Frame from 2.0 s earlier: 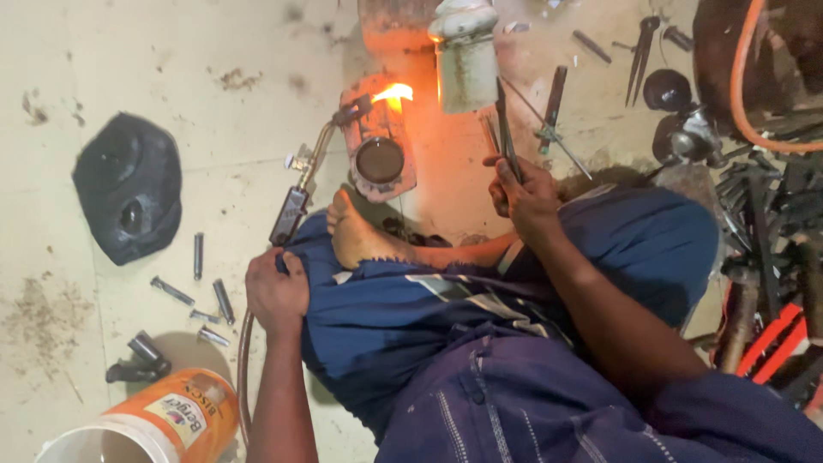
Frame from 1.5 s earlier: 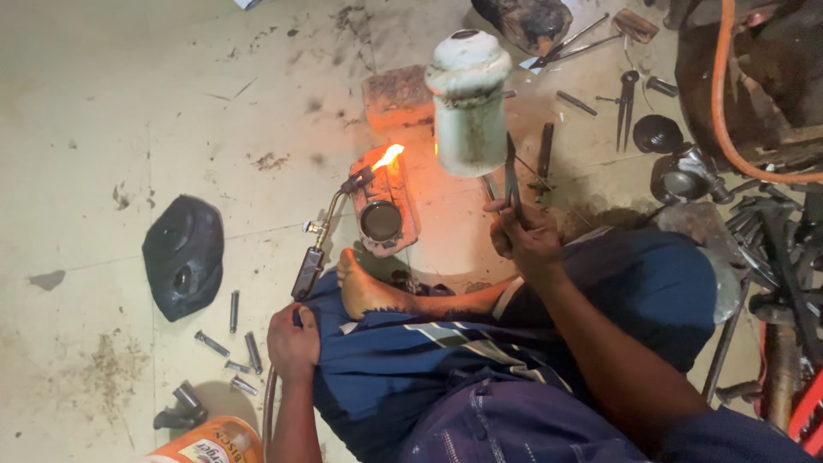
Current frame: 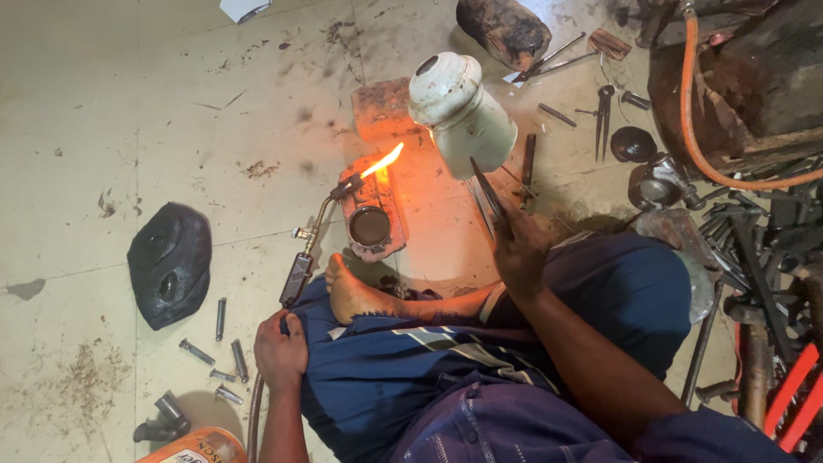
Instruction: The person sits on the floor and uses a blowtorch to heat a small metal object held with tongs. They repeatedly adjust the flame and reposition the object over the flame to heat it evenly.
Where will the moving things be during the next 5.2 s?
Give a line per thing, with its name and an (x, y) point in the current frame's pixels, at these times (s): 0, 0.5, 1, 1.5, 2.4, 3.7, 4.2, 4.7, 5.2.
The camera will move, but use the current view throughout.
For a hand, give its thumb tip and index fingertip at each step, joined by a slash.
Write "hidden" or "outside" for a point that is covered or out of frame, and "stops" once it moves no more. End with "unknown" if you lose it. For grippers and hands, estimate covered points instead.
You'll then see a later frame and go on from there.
white metal vessel: (462, 114) (445, 125) (447, 134) (477, 123) (447, 118) (414, 138) stops
metal tongs: (492, 202) (493, 198) (499, 205) (498, 214) (462, 176) (437, 190) (435, 195) (432, 197) (441, 221)
right hand: (492, 214)/(500, 199) (490, 221)/(479, 207) (497, 227)/(479, 218) (491, 225)/(498, 208) (462, 192)/(468, 185) (444, 210)/(450, 191) (443, 216)/(448, 203) (432, 216)/(443, 207) (444, 220)/(448, 233)

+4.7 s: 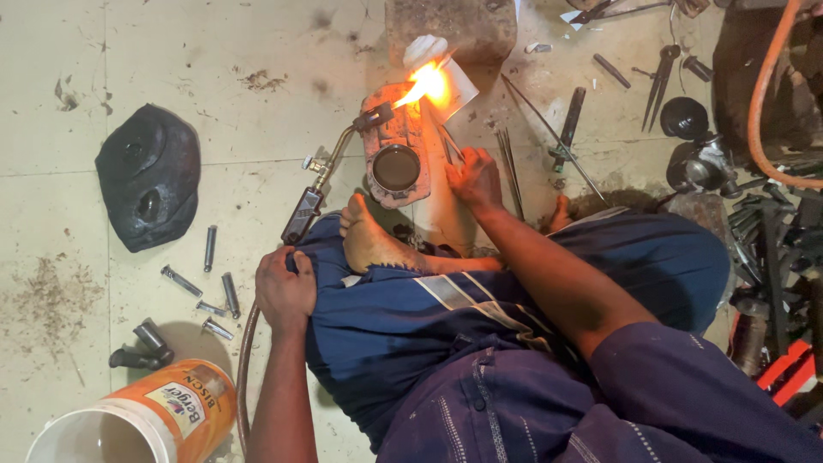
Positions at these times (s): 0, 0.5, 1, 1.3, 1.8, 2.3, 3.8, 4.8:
metal tongs: (451, 147) (456, 175) (491, 158) (485, 160) (504, 184) (487, 189) (467, 183) (466, 176)
left hand: (298, 254)/(290, 249) (298, 252)/(290, 248) (303, 252)/(294, 248) (304, 253)/(295, 250) (304, 254)/(295, 251) (305, 253)/(295, 249) (431, 246)/(414, 246) (437, 238)/(412, 233)
right hand: (448, 167)/(461, 159) (459, 174)/(461, 188) (492, 184)/(482, 166) (502, 173)/(490, 179) (502, 189)/(501, 195) (490, 191)/(492, 206) (476, 190)/(473, 205) (480, 184)/(477, 200)

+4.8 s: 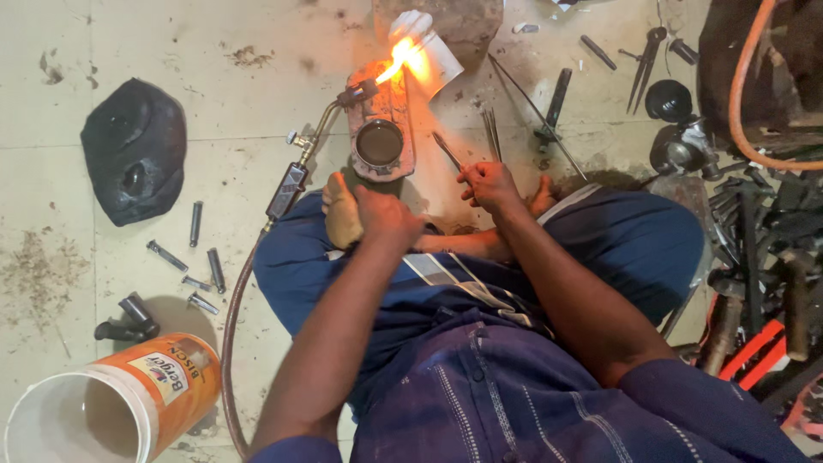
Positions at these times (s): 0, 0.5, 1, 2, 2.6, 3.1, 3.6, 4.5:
white metal vessel: (427, 54) (427, 54) (427, 54) (427, 54) (427, 54) (426, 62) (434, 52) (538, 14)
metal tongs: (451, 157) (454, 154) (453, 153) (462, 113) (465, 122) (465, 115) (466, 116) (525, 103)
left hand: (422, 216)/(397, 212) (433, 220)/(405, 216) (405, 206)/(372, 205) (432, 240)/(422, 241) (431, 241)/(423, 238) (429, 243)/(420, 239) (424, 236)/(417, 237) (416, 237)/(381, 237)
right hand: (464, 165)/(462, 182) (465, 163)/(461, 180) (465, 163)/(462, 179) (478, 134)/(479, 148) (482, 138)/(483, 150) (467, 135)/(476, 128) (466, 137)/(464, 140) (511, 126)/(518, 116)

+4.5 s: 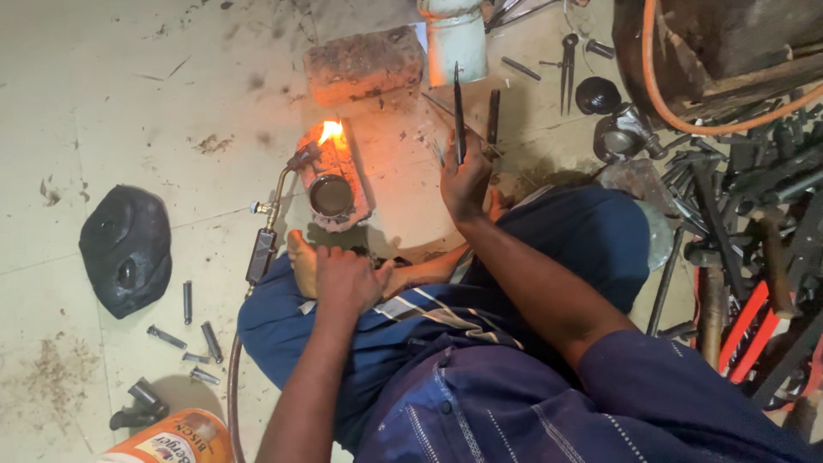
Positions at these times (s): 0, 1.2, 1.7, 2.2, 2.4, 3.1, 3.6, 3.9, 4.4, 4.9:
white metal vessel: (454, 33) (451, 31) (431, 29) (432, 31) (426, 32) (444, 36) (443, 34) (441, 35) (452, 35) (438, 36)
metal tongs: (459, 117) (456, 117) (446, 120) (447, 121) (443, 119) (453, 117) stops
left hand: (389, 263)/(359, 270) (376, 259)/(355, 269) stops

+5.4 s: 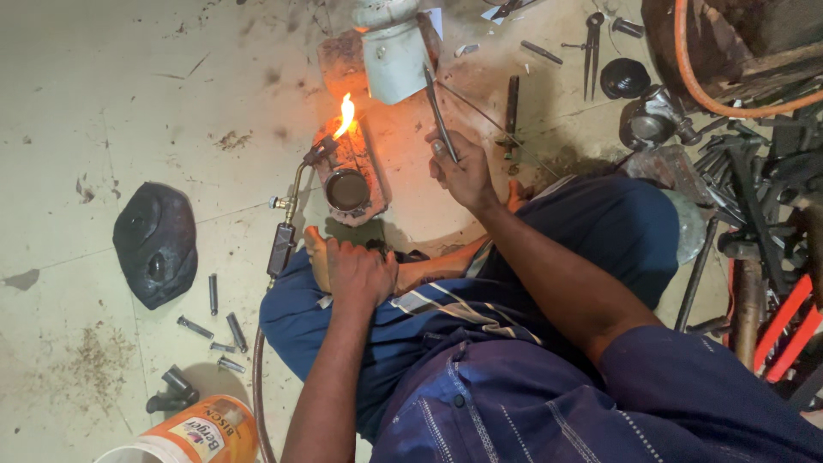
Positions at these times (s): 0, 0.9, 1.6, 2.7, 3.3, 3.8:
white metal vessel: (392, 45) (374, 48) (376, 45) (384, 53) (380, 59) (387, 66)
metal tongs: (438, 117) (442, 114) (443, 111) (446, 122) (442, 120) (448, 135)
left hand: (393, 255)/(372, 265) (391, 253)/(372, 262) (390, 254)/(372, 262) (391, 259)/(376, 270) (392, 257)/(377, 271) (398, 247)/(385, 250)
right hand: (435, 144)/(426, 142) (441, 140)/(427, 141) (444, 139)/(428, 139) (446, 145)/(430, 145) (444, 145)/(429, 146) (446, 158)/(442, 159)

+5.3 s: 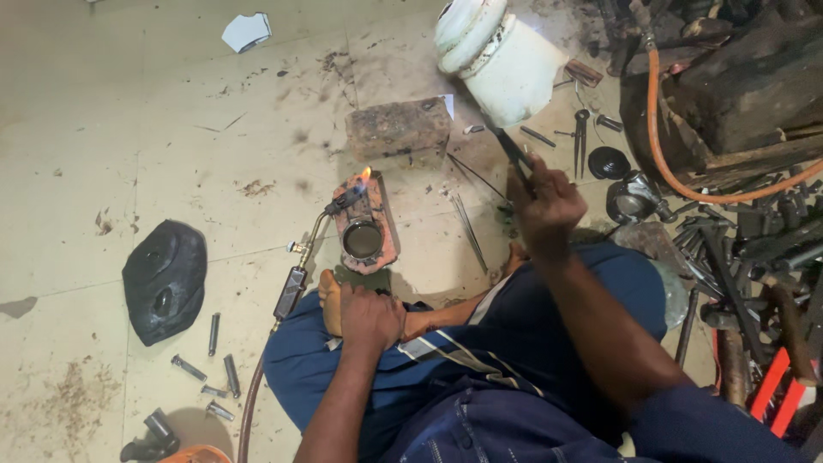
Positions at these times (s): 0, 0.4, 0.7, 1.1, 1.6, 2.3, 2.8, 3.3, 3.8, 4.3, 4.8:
white metal vessel: (498, 57) (523, 60) (530, 79) (541, 109) (560, 136) (445, 128) (442, 151) (441, 156) (447, 158) (495, 138) (517, 134)
metal tongs: (512, 152) (554, 147) (578, 159) (588, 183) (533, 183) (477, 183) (472, 206) (471, 206) (475, 208) (504, 196) (519, 193)
left hand: (399, 301)/(384, 310) (399, 300)/(384, 310) (400, 300)/(383, 311) (400, 299)/(386, 309) (399, 299)/(385, 312) (403, 292)/(389, 301) (402, 292)/(386, 304) (409, 294)/(392, 302) (434, 314)/(412, 312) (441, 320)/(419, 310) (440, 323)/(421, 311)
right hand: (511, 170)/(533, 154) (560, 161)/(579, 140) (580, 166)/(595, 145) (581, 183)/(596, 164) (578, 189)/(599, 167) (481, 217)/(479, 208) (476, 236)/(474, 227) (477, 238)/(472, 229) (478, 237)/(475, 233) (496, 230)/(494, 222) (507, 229)/(506, 217)

